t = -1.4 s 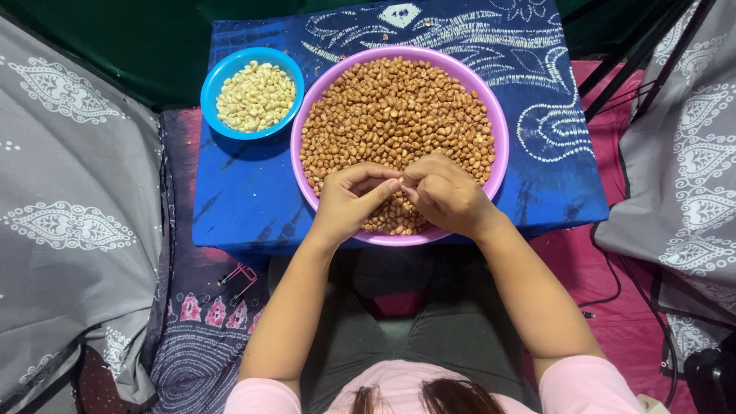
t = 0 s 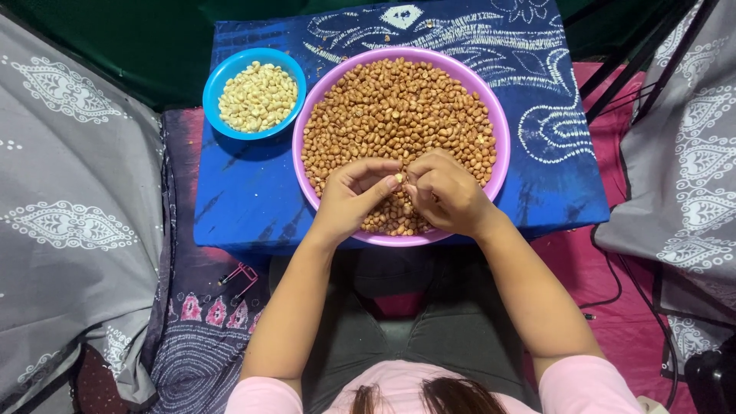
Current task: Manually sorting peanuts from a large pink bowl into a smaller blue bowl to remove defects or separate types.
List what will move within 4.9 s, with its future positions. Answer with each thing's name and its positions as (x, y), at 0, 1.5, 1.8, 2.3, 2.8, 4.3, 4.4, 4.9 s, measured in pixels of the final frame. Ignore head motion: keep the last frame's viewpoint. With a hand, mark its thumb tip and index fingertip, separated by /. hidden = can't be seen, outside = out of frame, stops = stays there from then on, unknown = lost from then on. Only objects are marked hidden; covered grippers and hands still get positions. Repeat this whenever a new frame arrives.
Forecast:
right hand: (407, 183)/(424, 198) (406, 181)/(425, 201) (405, 182)/(427, 197) (405, 183)/(424, 198) (400, 184)/(423, 202) (409, 170)/(424, 184) (411, 165)/(422, 176) (405, 175)/(424, 187)

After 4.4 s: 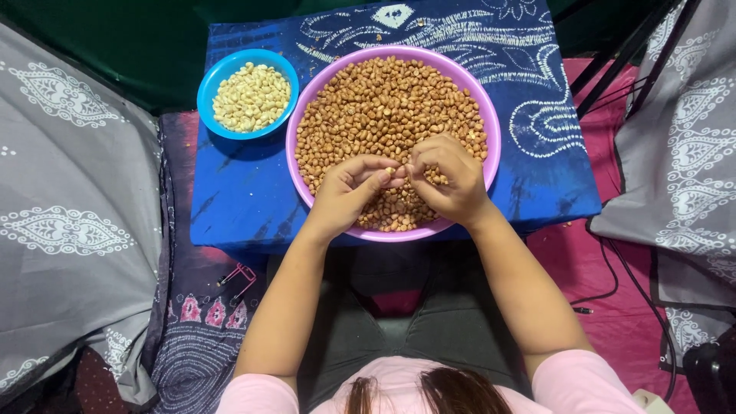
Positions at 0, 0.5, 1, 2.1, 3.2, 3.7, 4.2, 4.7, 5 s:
left hand: (387, 173)/(396, 160) (391, 180)/(394, 167) (396, 186)/(398, 172) (392, 174)/(394, 173) stops
right hand: (407, 162)/(417, 172) (401, 172)/(420, 183) (400, 175)/(425, 189) (399, 179)/(419, 189) (401, 175)/(420, 186) (398, 174)/(422, 187) (396, 175)/(424, 191) stops

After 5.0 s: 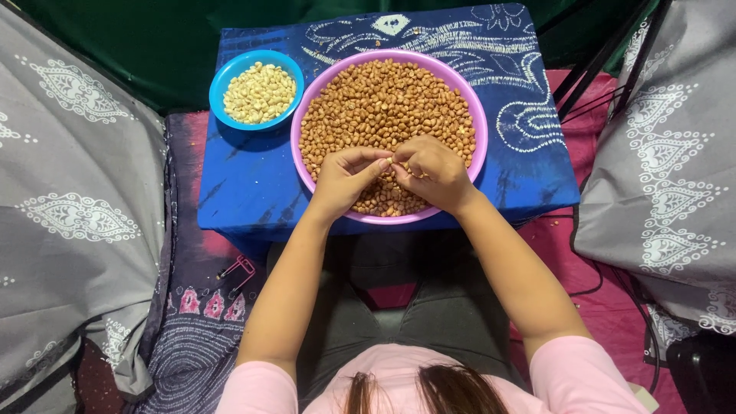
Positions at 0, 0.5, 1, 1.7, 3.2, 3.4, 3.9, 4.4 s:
peanut: (391, 161) (392, 163) (376, 149) (387, 156) hidden hidden hidden hidden
left hand: (386, 163)/(388, 153) (389, 169)/(390, 158) (372, 145)/(380, 148) (383, 157)/(383, 150) (275, 129)/(277, 127) (327, 142)/(330, 138) (375, 162)/(375, 163) (380, 185)/(379, 180)
right hand: (391, 160)/(419, 177) (392, 164)/(416, 180) (396, 153)/(389, 152) (389, 160)/(387, 152) (318, 129)/(311, 123) (352, 138)/(348, 135) (399, 174)/(397, 167) (393, 196)/(389, 182)

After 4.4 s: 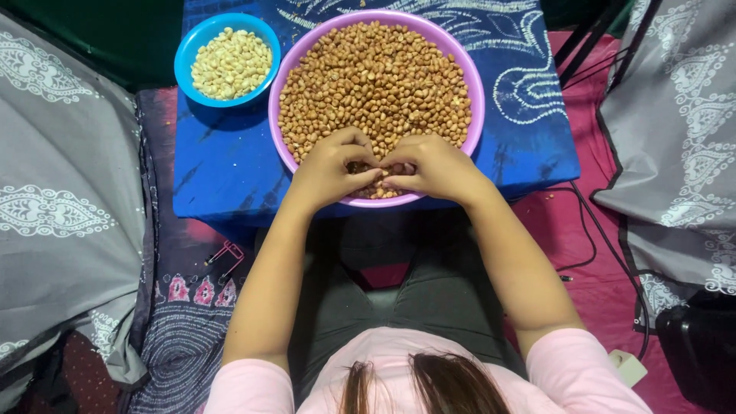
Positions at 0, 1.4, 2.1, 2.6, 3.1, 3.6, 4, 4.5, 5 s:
peanut: (383, 176) (372, 134) (376, 143) (378, 134) stops
left hand: (376, 174)/(374, 168) (367, 141)/(373, 126) (382, 151)/(374, 129) (379, 139)/(373, 127) (375, 140)/(376, 130) (374, 139)/(374, 133) (380, 138)/(374, 127) (376, 137)/(373, 126) (380, 142)/(376, 132)
right hand: (389, 185)/(385, 169) (381, 138)/(375, 138) (382, 150)/(375, 139) (380, 146)/(379, 131) (378, 145)/(378, 123) (383, 140)/(378, 130) (386, 138)/(375, 130) (385, 139)/(379, 133) (386, 140)/(381, 141)

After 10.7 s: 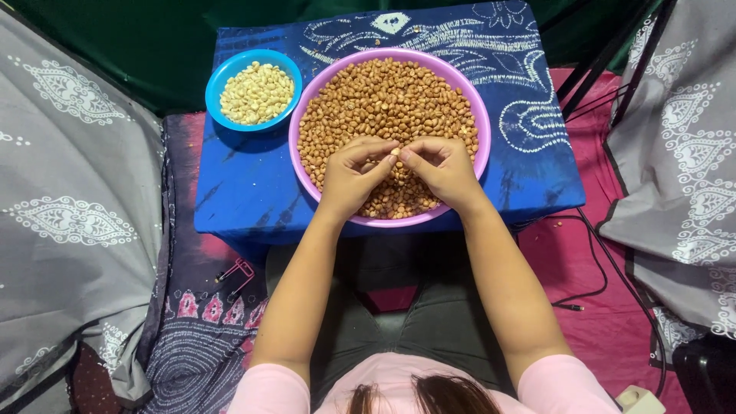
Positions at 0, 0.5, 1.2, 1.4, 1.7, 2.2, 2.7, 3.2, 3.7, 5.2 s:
peanut: (396, 152) (393, 155) (391, 159) (388, 162) (386, 164) (389, 159) stops
left hand: (393, 159)/(394, 141) (390, 160)/(392, 146) (390, 162)/(388, 157) (389, 162)/(385, 162) (384, 165)/(379, 167) (390, 169)/(385, 159) (389, 165)/(387, 156) (389, 166)/(390, 161) (387, 164)/(389, 156) (392, 161)/(391, 155)
right hand: (404, 154)/(399, 157) (400, 159)/(400, 147) (395, 165)/(396, 153) (394, 167)/(393, 158) (392, 169)/(390, 162) (394, 164)/(395, 156) (396, 162)/(397, 154) (396, 166)/(398, 155) (394, 164)/(396, 154) (396, 155)/(397, 151)

